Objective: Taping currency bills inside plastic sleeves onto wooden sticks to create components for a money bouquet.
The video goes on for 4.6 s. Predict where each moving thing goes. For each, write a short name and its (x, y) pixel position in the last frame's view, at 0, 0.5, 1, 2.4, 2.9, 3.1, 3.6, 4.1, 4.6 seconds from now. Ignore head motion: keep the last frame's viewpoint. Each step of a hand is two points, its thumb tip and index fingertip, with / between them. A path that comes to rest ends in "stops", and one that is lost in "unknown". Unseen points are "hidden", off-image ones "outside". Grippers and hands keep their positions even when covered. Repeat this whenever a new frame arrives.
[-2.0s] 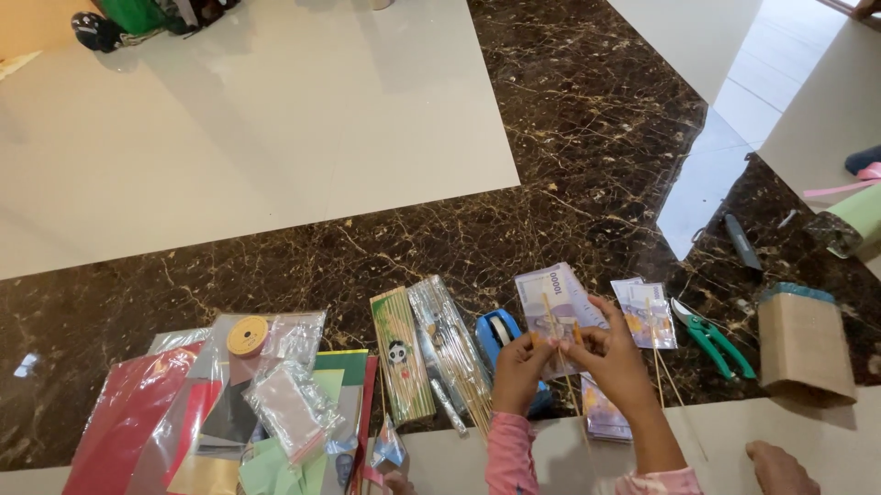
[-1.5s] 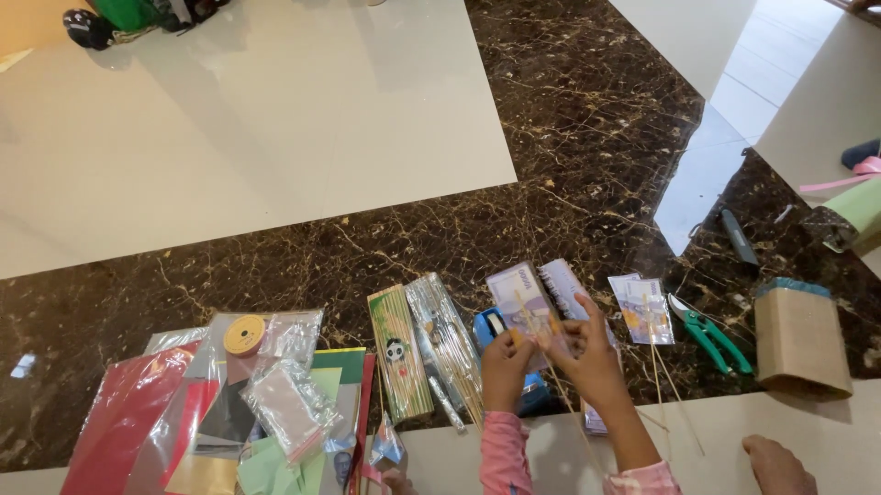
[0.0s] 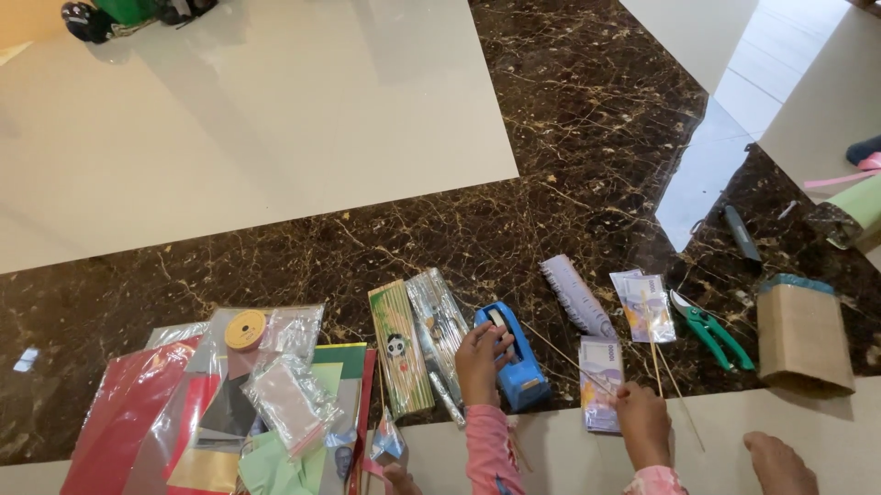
purple banknote in plastic sleeve: (602, 384) (602, 384) (603, 386) (513, 325) (469, 322) (467, 323) (469, 323) (494, 324) (497, 325)
thin wooden skewer: (578, 367) (580, 369) (596, 364) (532, 279) (518, 354) (521, 353) (522, 356) (539, 379) (539, 383)
left hand: (492, 331)/(489, 321) (492, 334)/(489, 323) (490, 333)/(489, 323) (503, 328)/(512, 327) (457, 329)/(467, 326) (468, 329)/(468, 321) (476, 329)/(474, 326) (497, 332)/(496, 328) (501, 334)/(499, 329)
right hand: (617, 400)/(619, 400) (615, 401)/(622, 402) (605, 403)/(634, 401) (559, 334)/(550, 328) (549, 367)/(545, 384) (553, 369)/(548, 386) (551, 372)/(549, 390) (536, 373)/(529, 377) (532, 370)/(525, 375)

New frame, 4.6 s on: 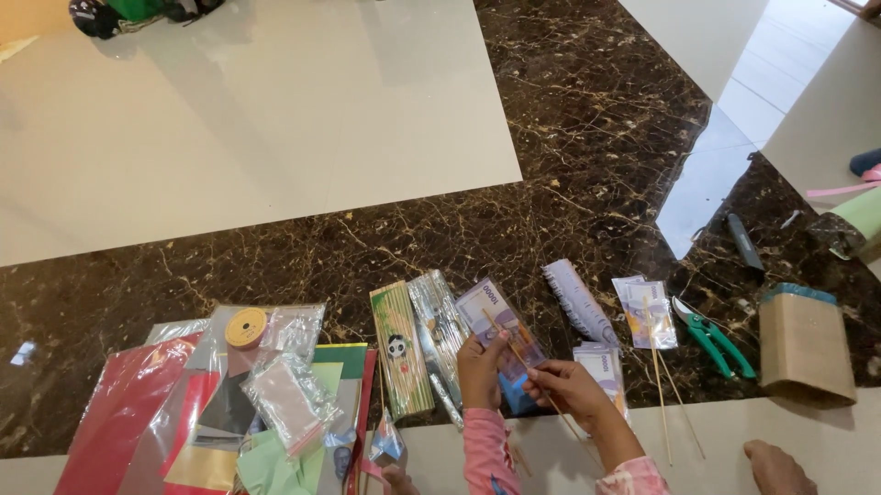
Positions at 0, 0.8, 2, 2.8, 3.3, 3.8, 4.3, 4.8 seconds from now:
purple banknote in plastic sleeve: (500, 327) (485, 330) (500, 337) (506, 338) (509, 342) (544, 350) (567, 358) (570, 358)
thin wooden skewer: (541, 385) (530, 412) (523, 409) (527, 411) (528, 411) (547, 411) (559, 416) (558, 419)
left hand: (504, 336)/(501, 331) (488, 333)/(488, 330) (500, 338)/(501, 338) (503, 339)/(502, 331) (509, 341)/(507, 328) (544, 353)/(545, 337) (568, 362)/(570, 344) (570, 364)/(574, 350)
right hand: (533, 372)/(527, 377) (545, 372)/(542, 366) (541, 385)/(537, 389) (537, 398)/(537, 403) (557, 407)/(563, 409) (593, 334)/(591, 326) (587, 343)/(588, 297) (587, 342)/(586, 301)

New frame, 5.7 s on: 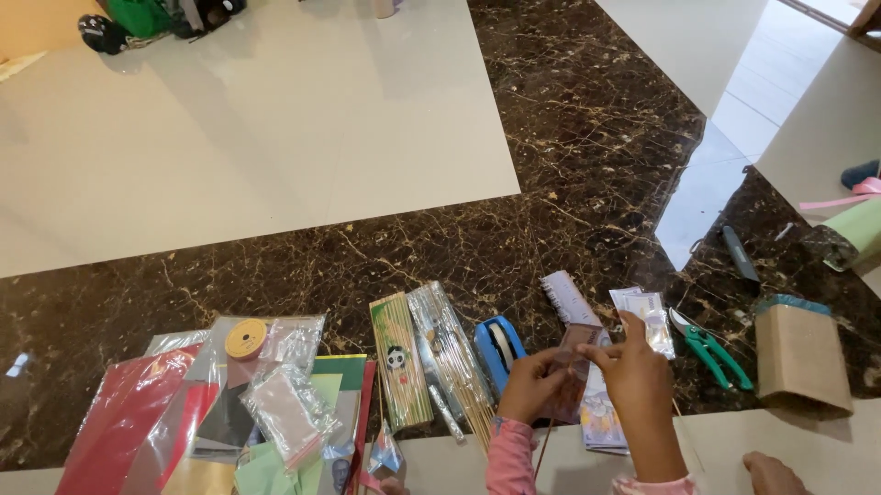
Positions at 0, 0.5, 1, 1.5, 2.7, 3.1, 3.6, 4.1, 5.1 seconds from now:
purple banknote in plastic sleeve: (573, 371) (583, 370) (602, 357) (593, 359) (494, 325) (492, 326) (498, 324) (508, 327) (537, 332)
thin wooden skewer: (549, 428) (568, 428) (571, 423) (563, 422) (505, 394) (507, 394) (511, 398) (518, 397) (534, 398)
left hand: (566, 374)/(569, 357) (579, 374)/(582, 365) (580, 400)/(584, 386) (569, 400)/(573, 386) (499, 364)/(497, 354) (498, 362)/(495, 351) (503, 360)/(501, 353) (513, 370)/(510, 356) (536, 378)/(537, 364)
right hand: (580, 349)/(626, 313) (583, 351)/(610, 306) (612, 332)/(645, 300) (625, 323)/(638, 300) (535, 392)/(533, 397) (536, 406)/(532, 408) (532, 404)/(536, 407) (558, 417)/(560, 418) (553, 365)/(548, 316)

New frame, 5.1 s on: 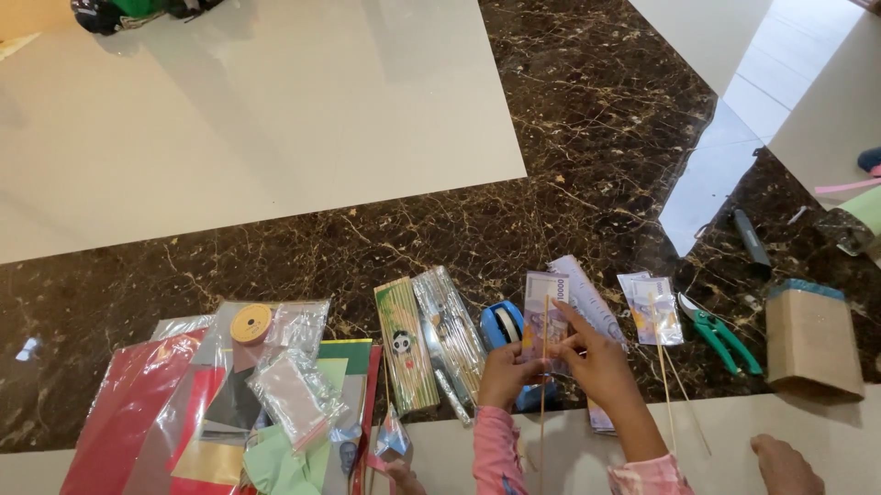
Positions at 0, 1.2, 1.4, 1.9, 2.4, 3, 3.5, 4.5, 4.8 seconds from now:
purple banknote in plastic sleeve: (545, 320) (555, 316) (552, 313) (566, 311) (560, 304) (652, 305) (653, 312) stops
thin wooden skewer: (542, 386) (537, 391) (542, 387) (569, 389) (566, 387) (659, 365) (652, 373) stops
purple banknote in plastic sleeve: (600, 412) (600, 412) (600, 412) (600, 412) (600, 412) (600, 412) (602, 386) (451, 348) (445, 346)
left hand: (544, 367)/(545, 353) (545, 360)/(546, 345) (547, 358)/(548, 345) (563, 359)/(559, 344) (554, 352)/(552, 344) (491, 337)/(485, 327) (449, 360)/(450, 352) (447, 348)/(448, 336) (444, 346)/(445, 339)
right hand: (562, 354)/(556, 304) (554, 345)/(580, 322) (551, 342)/(598, 318) (568, 344)/(586, 312) (557, 349)/(589, 306) (649, 379)/(665, 371) (624, 399)/(631, 400) (517, 434)/(513, 429) (516, 441)/(519, 432)

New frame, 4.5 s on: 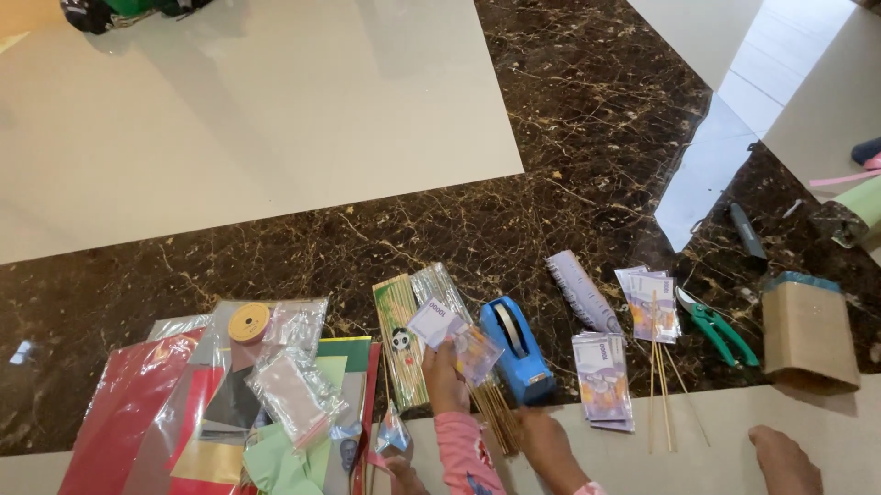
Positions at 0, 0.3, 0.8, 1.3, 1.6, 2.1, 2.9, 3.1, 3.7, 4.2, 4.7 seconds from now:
purple banknote in plastic sleeve: (456, 340) (450, 337) (445, 339) (447, 337) (455, 329) (502, 309) (500, 311) (498, 312) (511, 314) (512, 316) (527, 318)
thin wooden skewer: hidden hidden (554, 430) (618, 390) (578, 353) (574, 351) (561, 360) (558, 361) (560, 376) stops
left hand: (447, 342)/(448, 330) (444, 341)/(446, 334) (446, 345)/(436, 331) (443, 342)/(437, 329) (450, 336)/(449, 326) (486, 318)/(489, 312) (490, 319)/(488, 315) (489, 320)/(486, 316) (502, 321)/(504, 316) (502, 320)/(503, 315) (512, 322)/(511, 319)
right hand: (518, 427)/(514, 422) (516, 434)/(519, 425) (586, 455)/(585, 453) (692, 417)/(686, 414) (689, 404)/(684, 405) (663, 400)/(657, 401) (641, 415)/(641, 416) (638, 415)/(631, 414) (551, 368)/(542, 371) (543, 369)/(538, 371) (547, 361)/(541, 361)

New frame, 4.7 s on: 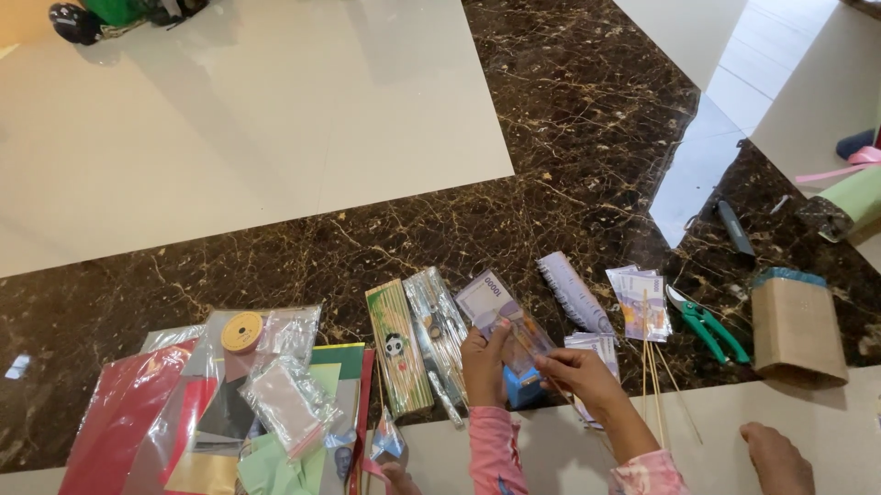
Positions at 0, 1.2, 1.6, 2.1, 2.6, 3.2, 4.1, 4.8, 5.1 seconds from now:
purple banknote in plastic sleeve: (505, 323) (457, 328) (434, 334) (447, 329) (456, 322) (474, 316) (488, 316) stops
thin wooden skewer: (555, 385) (544, 366) (556, 348) (570, 335) (557, 331) (537, 379) (540, 383) (541, 387) (537, 393)
left hand: (505, 326)/(503, 323) (457, 331)/(456, 323) (432, 335)/(430, 328) (442, 330)/(444, 328) (455, 324)/(455, 316) (474, 323)/(476, 323) (487, 320)/(488, 324) stops
right hand: (540, 364)/(535, 364) (577, 348)/(571, 361) (530, 375)/(525, 358) (550, 337)/(540, 327) (558, 345)/(545, 333) (534, 381)/(527, 380) (528, 370)/(523, 369) stops

